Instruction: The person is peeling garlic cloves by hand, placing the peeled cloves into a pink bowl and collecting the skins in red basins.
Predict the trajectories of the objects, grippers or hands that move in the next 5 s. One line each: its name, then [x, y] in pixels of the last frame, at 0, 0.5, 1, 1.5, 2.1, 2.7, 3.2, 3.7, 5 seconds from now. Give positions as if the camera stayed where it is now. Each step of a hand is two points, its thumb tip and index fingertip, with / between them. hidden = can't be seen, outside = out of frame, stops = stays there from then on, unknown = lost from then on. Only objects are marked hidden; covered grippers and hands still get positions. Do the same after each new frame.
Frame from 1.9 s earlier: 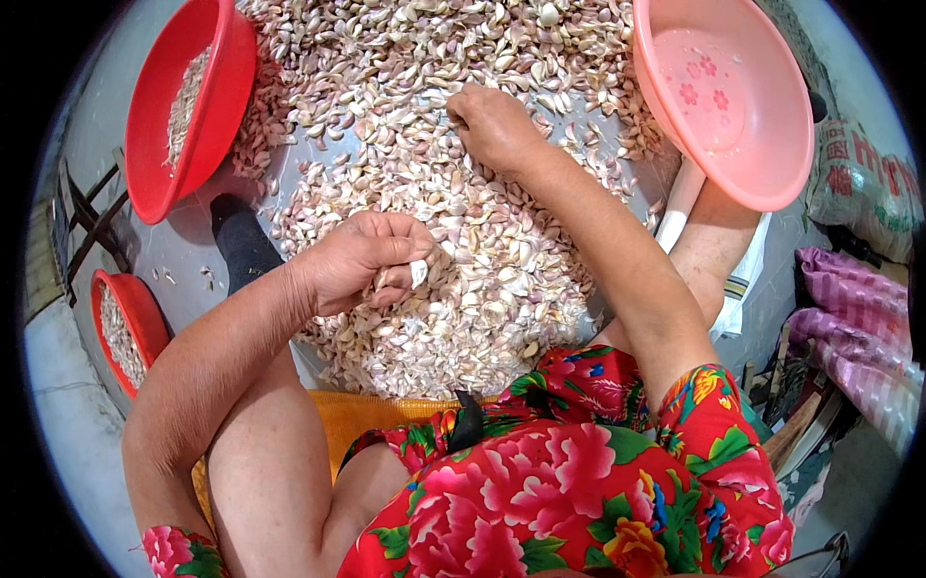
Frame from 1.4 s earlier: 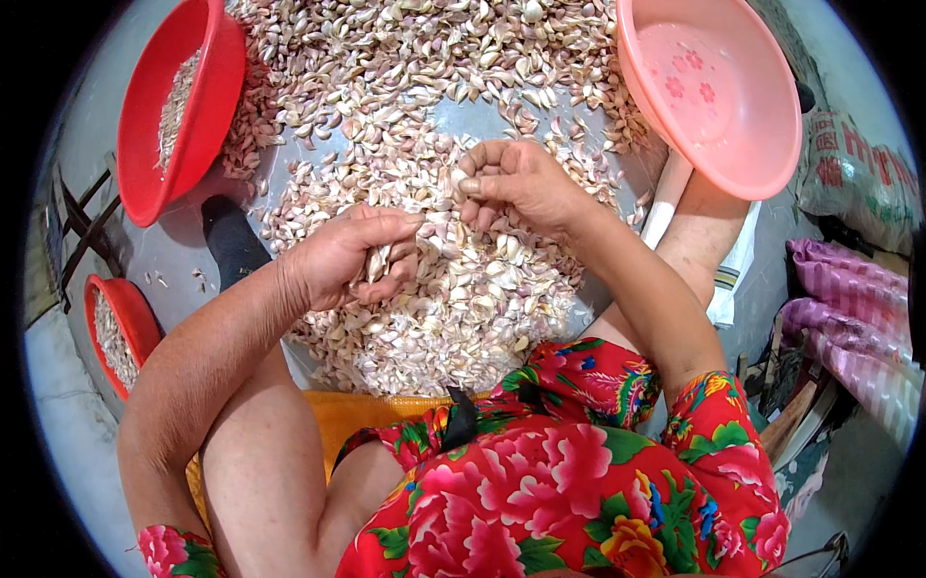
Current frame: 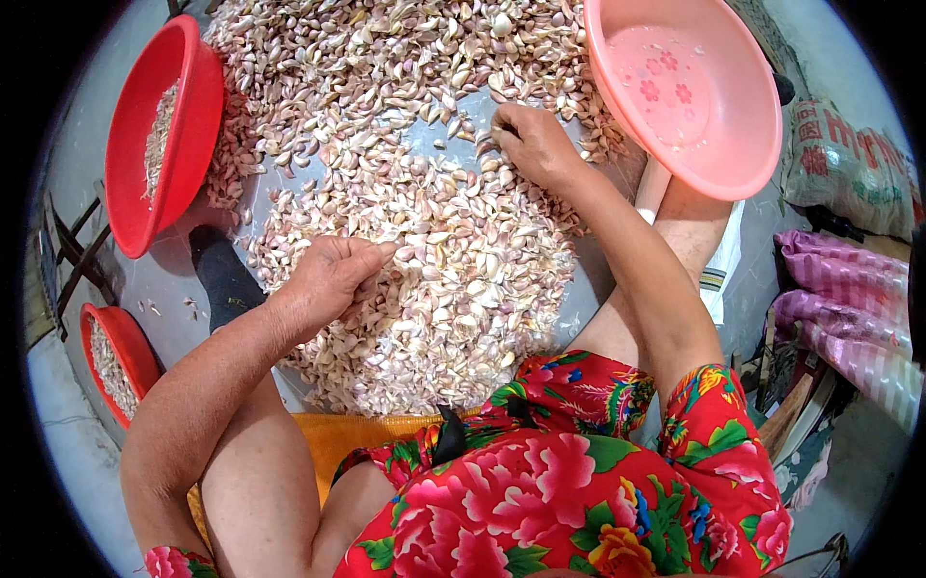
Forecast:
left hand: [390, 245]/[359, 286] [392, 246]/[360, 288] [385, 243]/[383, 265] [409, 260]/[404, 289] [411, 255]/[423, 268] [395, 247]/[387, 262] [395, 255]/[381, 270] [386, 260]/[376, 274] [333, 296]/[323, 308]
right hand: [495, 135]/[500, 128] [462, 121]/[462, 111] [451, 198]/[454, 189] [427, 274]/[433, 260] [428, 259]/[422, 244] [541, 112]/[542, 104] [546, 116]/[545, 109] [554, 130]/[551, 124] [455, 213]/[458, 186]

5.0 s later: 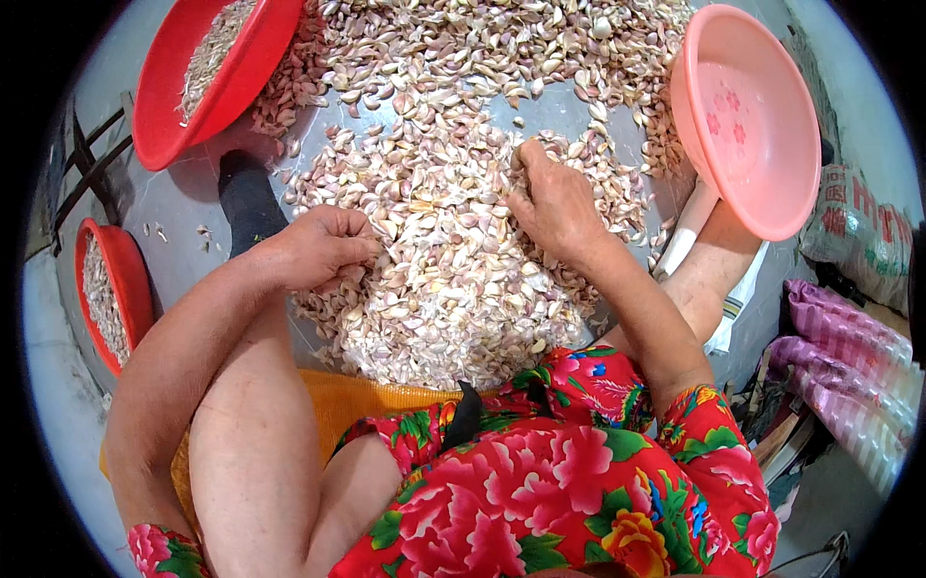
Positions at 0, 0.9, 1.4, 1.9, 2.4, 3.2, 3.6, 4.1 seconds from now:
left hand: [381, 247]/[368, 258] [378, 248]/[366, 260] [386, 237]/[374, 253] [402, 255]/[394, 265] [399, 250]/[395, 266] [389, 244]/[389, 254] [393, 239]/[395, 252] [383, 208]/[386, 221]
right hand: [521, 192]/[531, 166] [449, 181]/[440, 171] [459, 189]/[450, 172] [440, 224]/[433, 200] [415, 254]/[417, 241] [428, 156]/[431, 143] [411, 71]/[413, 67] [410, 110]/[413, 108]

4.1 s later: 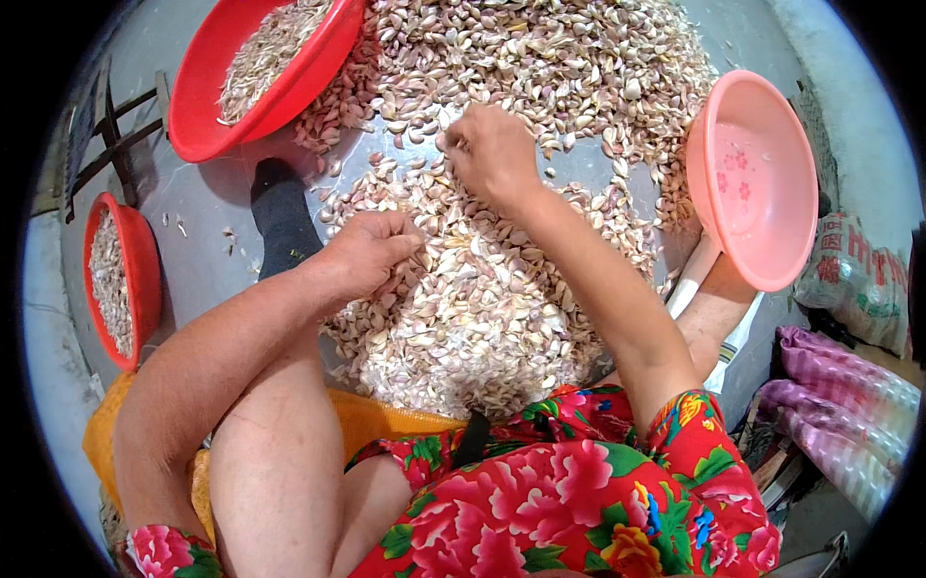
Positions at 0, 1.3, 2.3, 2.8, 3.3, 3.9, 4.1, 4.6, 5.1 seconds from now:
white garlic clove: hidden hidden [525, 258] [533, 258] [533, 260] [532, 261] [530, 273] [535, 277] hidden
left hand: [422, 240]/[423, 252] [413, 218]/[415, 228] [509, 272]/[503, 250] [525, 268]/[515, 260] [528, 267]/[516, 266] [519, 255]/[504, 272] [525, 258]/[512, 273] [532, 259]/[525, 273] [522, 251]/[515, 262]
right hand: [454, 148]/[457, 147] [440, 149]/[438, 142] [540, 274]/[524, 259] [538, 272]/[537, 253] [542, 275]/[549, 259] [547, 271]/[531, 248] [546, 278]/[535, 231] [552, 281]/[537, 212] [552, 252]/[540, 232]

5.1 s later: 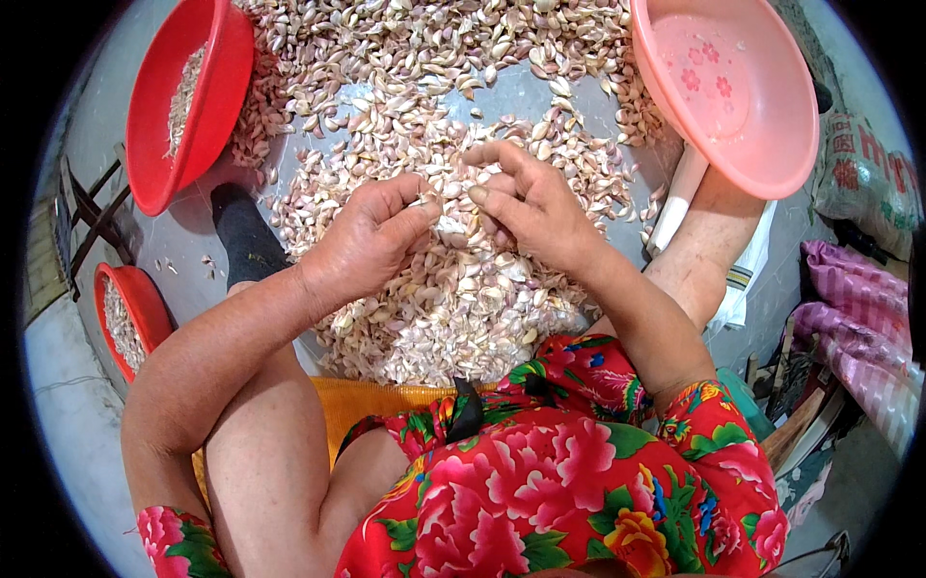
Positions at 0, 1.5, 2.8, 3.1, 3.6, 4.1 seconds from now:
garlic clove with dry stem: hidden hidden hidden hidden [437, 116] [453, 203]
left hand: [438, 206]/[437, 220] [428, 180]/[430, 237] [204, 95]/[210, 79] [344, 147]/[352, 142] [394, 186]/[389, 199] [438, 203]/[437, 204]
right hand: [474, 198]/[463, 180] [444, 248]/[437, 233] [415, 48]/[415, 39] [450, 111]/[447, 103] [454, 123]/[450, 113] [452, 218]/[451, 196]

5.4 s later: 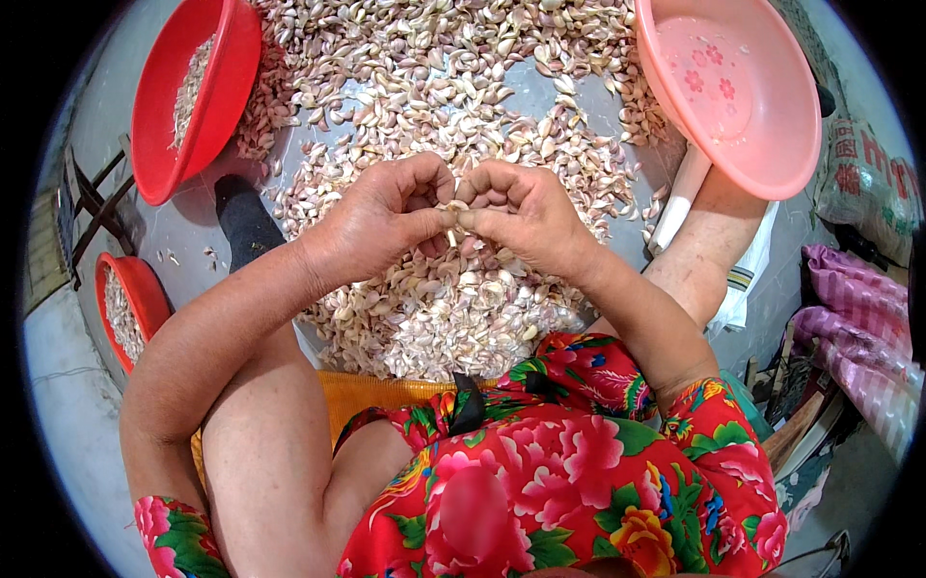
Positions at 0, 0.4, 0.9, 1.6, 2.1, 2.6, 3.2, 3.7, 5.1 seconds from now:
garlic clove with dry stem: [456, 215] [457, 214] [458, 210] [379, 227] hidden hidden hidden hidden hidden
left hand: [454, 216]/[447, 208] [455, 218]/[449, 208] [448, 209]/[441, 204] [379, 209]/[386, 212] [385, 197]/[361, 229] [406, 222]/[399, 207] [418, 218]/[406, 224] [421, 222]/[397, 229] [388, 163]/[361, 211]
right hand: [466, 217]/[460, 208] [466, 218]/[466, 209] [470, 205]/[458, 195] [497, 181]/[497, 170] [462, 168]/[453, 156] [432, 223]/[437, 215] [428, 212]/[436, 227] [432, 200]/[431, 226] [468, 183]/[461, 129]

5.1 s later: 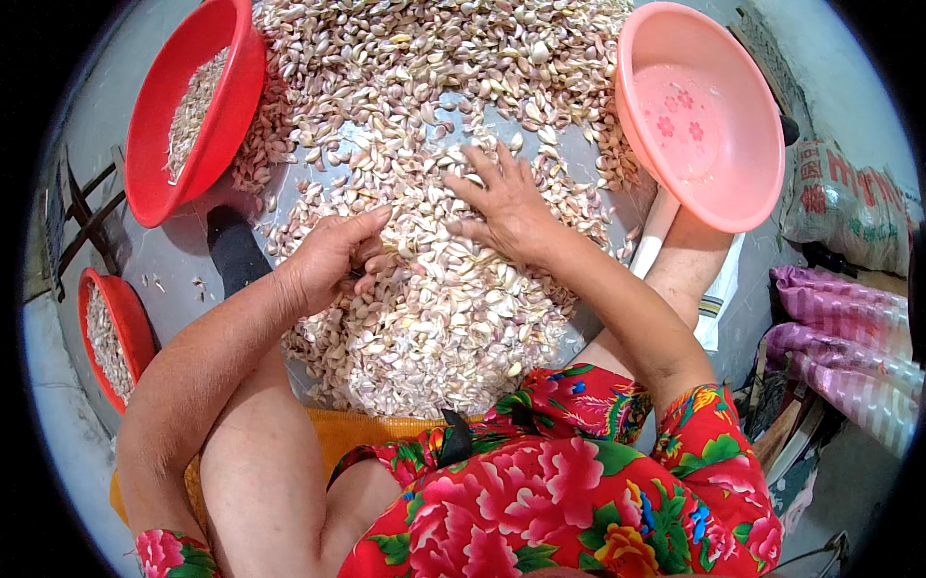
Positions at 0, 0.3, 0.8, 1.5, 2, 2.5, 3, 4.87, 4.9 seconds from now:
white garlic clove: hidden hidden hidden hidden hidden hidden [478, 227] [456, 253] [456, 250]
left hand: [389, 207]/[361, 252] [387, 210]/[362, 253] [382, 210]/[359, 252] [431, 232]/[428, 250] [385, 231]/[370, 256] [393, 228]/[372, 257] [452, 255]/[443, 253] [453, 259]/[442, 285] [451, 259]/[441, 284]
right hand: [458, 228]/[452, 176] [499, 283]/[490, 238] [471, 161]/[471, 155] [435, 247]/[432, 245] [537, 180]/[535, 168] [526, 153]/[532, 147] [484, 235]/[481, 227] [465, 264]/[461, 248] [465, 263]/[461, 248]

